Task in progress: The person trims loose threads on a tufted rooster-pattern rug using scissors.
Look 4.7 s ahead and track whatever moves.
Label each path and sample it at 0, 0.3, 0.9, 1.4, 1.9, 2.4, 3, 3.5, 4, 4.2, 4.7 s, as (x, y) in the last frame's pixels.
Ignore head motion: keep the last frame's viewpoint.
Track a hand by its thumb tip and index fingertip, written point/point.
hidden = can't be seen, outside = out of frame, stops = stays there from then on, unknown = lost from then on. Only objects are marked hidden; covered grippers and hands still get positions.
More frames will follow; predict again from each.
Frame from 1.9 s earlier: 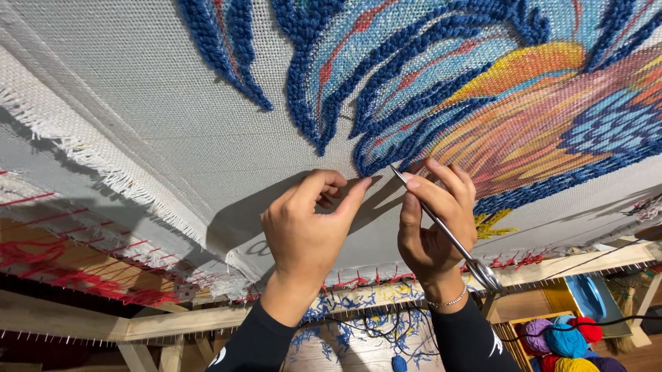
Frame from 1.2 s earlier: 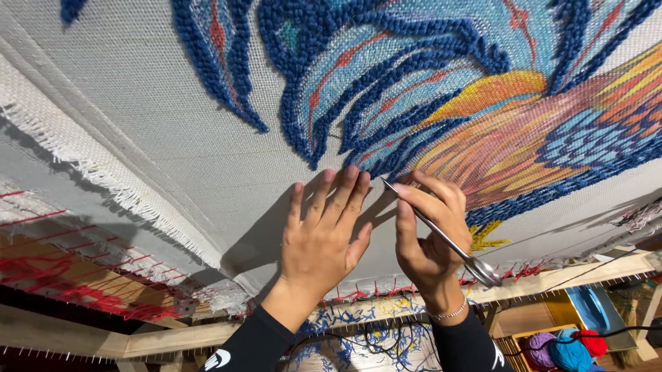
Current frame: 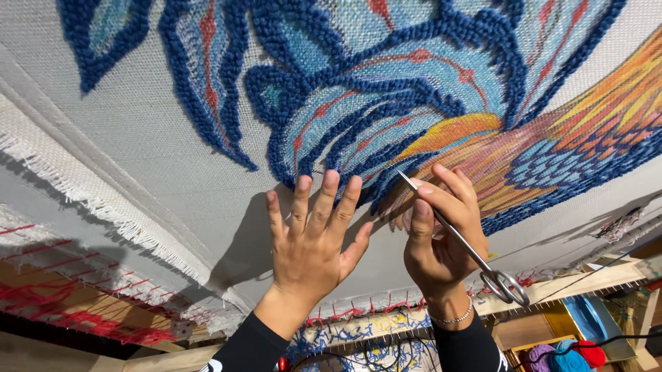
silver metal scissors: (461, 240) (458, 231) (454, 217) (455, 213) (461, 211) (449, 203) (447, 201) (455, 201) (500, 212) (500, 213) (495, 234)
left hand: (368, 223)/(358, 181) (371, 216)/(364, 171) (379, 210)/(382, 163) (378, 207)/(384, 160) (380, 204)/(382, 153) (380, 205)/(384, 151) (378, 203)/(384, 152) (379, 205)/(388, 153) (377, 207)/(388, 157) (380, 211)/(383, 166) (378, 240)/(380, 193)
right hand: (422, 200)/(429, 187) (417, 191)/(423, 178) (409, 175)/(414, 166) (409, 174)/(412, 165) (411, 173)/(414, 163) (402, 163)/(404, 152) (401, 163)/(402, 151) (408, 162)/(412, 153) (451, 165)/(458, 154) (452, 168)/(458, 157) (452, 192)/(459, 180)

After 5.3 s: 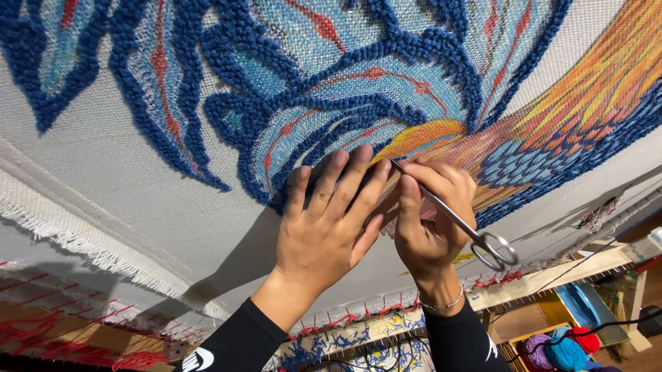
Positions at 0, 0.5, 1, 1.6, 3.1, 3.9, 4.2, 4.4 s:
silver metal scissors: (453, 216) (458, 218) (469, 226) (461, 224) (472, 220) (461, 213) (476, 215) (474, 215)
right hand: (406, 177)/(410, 167) (410, 177)/(414, 168) (421, 185)/(423, 175) (415, 184)/(416, 173) (427, 181)/(428, 173) (414, 175)/(417, 167) (429, 175)/(432, 166) (426, 174)/(430, 167)

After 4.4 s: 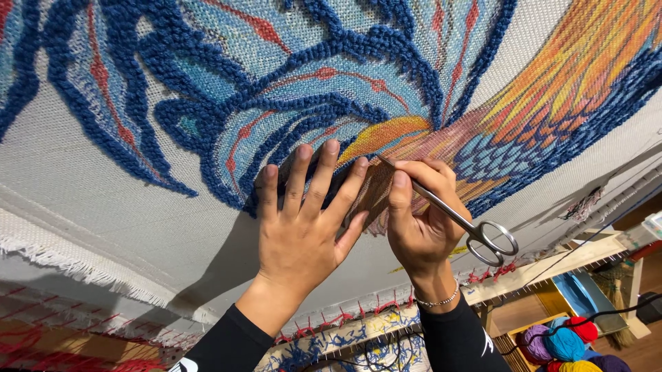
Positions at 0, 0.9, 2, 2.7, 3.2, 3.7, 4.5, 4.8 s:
silver metal scissors: (448, 211) (471, 218) (425, 193) (423, 179) (413, 170) (408, 169) (433, 193) (448, 212)
left hand: (365, 211)/(364, 161) (370, 207)/(372, 161) (344, 198)/(335, 140) (346, 190)/(331, 125) (347, 188)/(335, 124) (345, 192)/(336, 123) (341, 202)/(335, 140) (321, 220)/(309, 162)
right hand: (399, 173)/(402, 165) (418, 174)/(420, 162) (367, 152)/(367, 139) (365, 143)/(365, 129) (358, 137)/(359, 121) (354, 131)/(354, 114) (377, 155)/(378, 143) (392, 167)/(394, 157)

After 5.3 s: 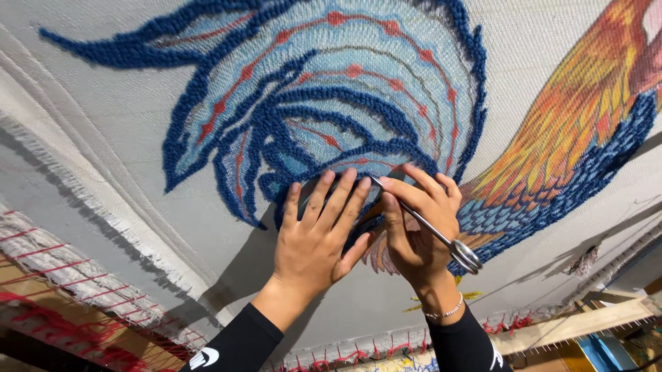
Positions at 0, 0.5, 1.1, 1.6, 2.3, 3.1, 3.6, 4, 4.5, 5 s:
silver metal scissors: (427, 225) (446, 217) (417, 218) (401, 211) (401, 212) (405, 205) (409, 201) (412, 202) stops
left hand: (369, 233)/(365, 181) (367, 220)/(354, 167) (358, 222)/(343, 166) (356, 224)/(348, 168) (356, 223)/(353, 169) (358, 217)/(354, 166) (357, 215)/(355, 166) (358, 214)/(354, 166) (359, 216)/(350, 162) (360, 214)/(351, 162)
right hand: (389, 196)/(389, 187) (402, 185)/(405, 175) (375, 184)/(377, 177) (365, 177)/(362, 168) (366, 176)/(365, 169) (367, 170)/(367, 165) (372, 173)/(371, 167) (377, 175)/(375, 169) (380, 177)/(379, 170) (375, 174)/(373, 168)

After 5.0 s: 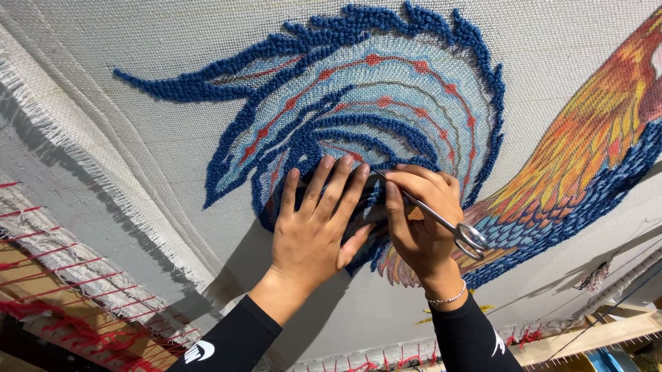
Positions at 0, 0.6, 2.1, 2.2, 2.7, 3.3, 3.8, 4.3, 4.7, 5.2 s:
silver metal scissors: (432, 214) (434, 216) (447, 209) (444, 208) (446, 206) (443, 202) (438, 202) (436, 201) (445, 202) (446, 201)
left hand: (371, 222)/(365, 169) (370, 223)/(370, 171) (383, 218)/(383, 167) (383, 218)/(383, 166) (383, 216)/(380, 164) (384, 215)/(381, 162) (380, 217)/(380, 167) (380, 217)/(380, 167) (382, 216)/(380, 165) (382, 213)/(382, 159)
right hand: (390, 182)/(389, 175) (394, 182)/(394, 176) (405, 178)/(407, 171) (404, 178)/(406, 169) (404, 179)/(404, 169) (401, 175)/(404, 165) (397, 176)/(401, 164) (395, 172)/(396, 164) (402, 175)/(404, 165) (403, 176)/(406, 164)

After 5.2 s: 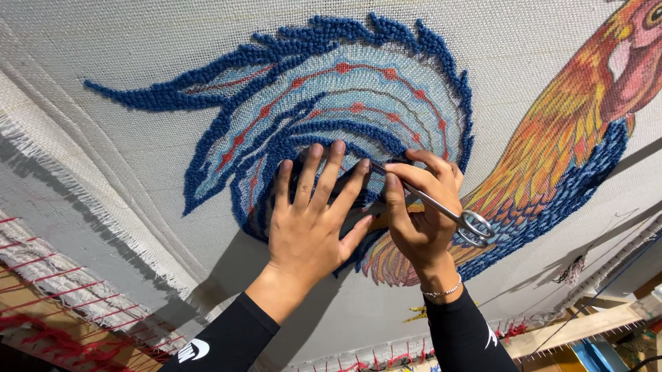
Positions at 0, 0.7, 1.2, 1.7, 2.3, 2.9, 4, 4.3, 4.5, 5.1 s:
silver metal scissors: (432, 203) (424, 200) (415, 204) (430, 205) (414, 201) (426, 204) (413, 200) (413, 199) (431, 207) (485, 270)
left hand: (370, 216)/(367, 162) (368, 217)/(365, 161) (368, 217)/(362, 162) (357, 221)/(357, 174) (358, 212)/(359, 159) (356, 215)/(360, 170) (356, 209)/(358, 157) (357, 210)/(358, 160) (356, 207)/(359, 159) (357, 212)/(352, 147)
right hand: (389, 178)/(392, 166) (381, 172)/(383, 164) (376, 171)/(378, 164) (385, 180)/(385, 171) (373, 171)/(374, 161) (382, 176)/(384, 167) (371, 170)/(373, 162) (371, 170)/(373, 162) (389, 179)/(389, 171) (444, 252)/(444, 244)

